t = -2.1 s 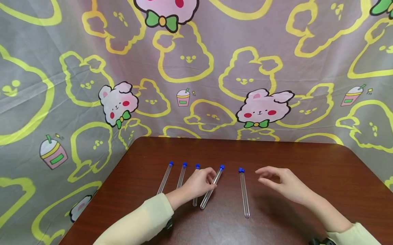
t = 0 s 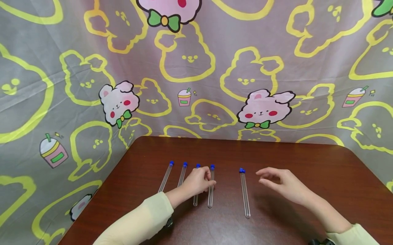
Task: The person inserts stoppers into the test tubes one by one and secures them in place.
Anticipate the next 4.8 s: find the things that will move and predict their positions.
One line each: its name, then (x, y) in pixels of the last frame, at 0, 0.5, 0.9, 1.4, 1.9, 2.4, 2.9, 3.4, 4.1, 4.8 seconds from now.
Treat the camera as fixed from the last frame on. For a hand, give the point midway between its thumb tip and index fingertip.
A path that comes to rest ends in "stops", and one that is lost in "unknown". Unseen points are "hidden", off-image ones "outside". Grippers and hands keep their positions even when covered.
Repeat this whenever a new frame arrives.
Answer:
blue stopper: (242, 170) (242, 170) (242, 170) (242, 170) (242, 170) (242, 170) (242, 170) (241, 170) (243, 169) (252, 164)
left hand: (212, 182) (211, 180) (209, 179) (209, 180) (206, 181) (201, 183) (198, 186) (199, 188) (209, 188) (225, 188)
right hand: (258, 179) (256, 177) (255, 174) (254, 171) (250, 169) (242, 169) (240, 170) (239, 170) (242, 170) (250, 165)

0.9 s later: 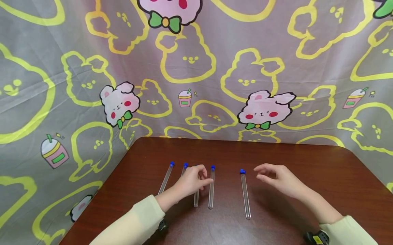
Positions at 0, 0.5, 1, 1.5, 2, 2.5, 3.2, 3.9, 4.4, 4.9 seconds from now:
blue stopper: (243, 171) (243, 171) (243, 171) (243, 171) (243, 171) (242, 171) (244, 170) (252, 165) (258, 168) (265, 173)
left hand: (209, 180) (209, 181) (207, 182) (202, 184) (198, 187) (199, 188) (210, 189) (226, 189) (238, 190) (245, 191)
right hand: (255, 175) (255, 172) (251, 170) (243, 169) (241, 171) (240, 171) (243, 171) (251, 166) (257, 170) (264, 175)

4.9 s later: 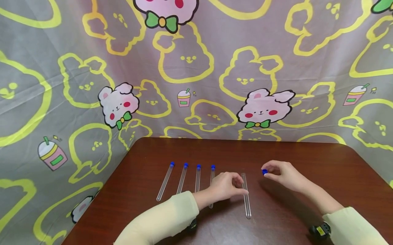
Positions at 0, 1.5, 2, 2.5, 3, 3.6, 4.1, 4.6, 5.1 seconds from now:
clear test tube: (246, 195) (241, 190) (242, 190) (236, 183) (226, 181) (223, 178) (225, 178) stops
blue stopper: (265, 171) (265, 176) (269, 172) (269, 166) (263, 162) (254, 164) (248, 167) (248, 170) (246, 171)
left hand: (246, 190) (241, 191) (242, 191) (236, 184) (227, 181) (221, 181) stops
right hand: (264, 173) (264, 177) (268, 173) (268, 168) (263, 164) (254, 165) (248, 169) (248, 171) (246, 173)

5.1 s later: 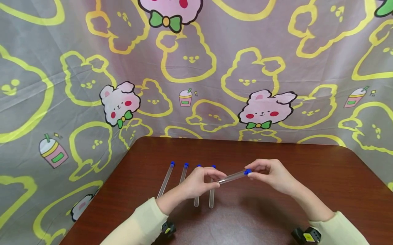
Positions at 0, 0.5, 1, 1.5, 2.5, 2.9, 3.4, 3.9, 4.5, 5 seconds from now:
clear test tube: (227, 180) (227, 180) (228, 181) (232, 181) (227, 182) (228, 184) (230, 189) (230, 191) (232, 191) (235, 191)
blue stopper: (247, 171) (248, 172) (248, 173) (248, 169) (242, 164) (242, 166) (236, 168) stops
left hand: (223, 182) (225, 182) (225, 184) (231, 184) (231, 178) (233, 181) (232, 185) stops
right hand: (247, 174) (247, 175) (247, 175) (247, 171) (256, 170) (261, 177) (261, 179) (262, 181) (263, 185) (265, 185)

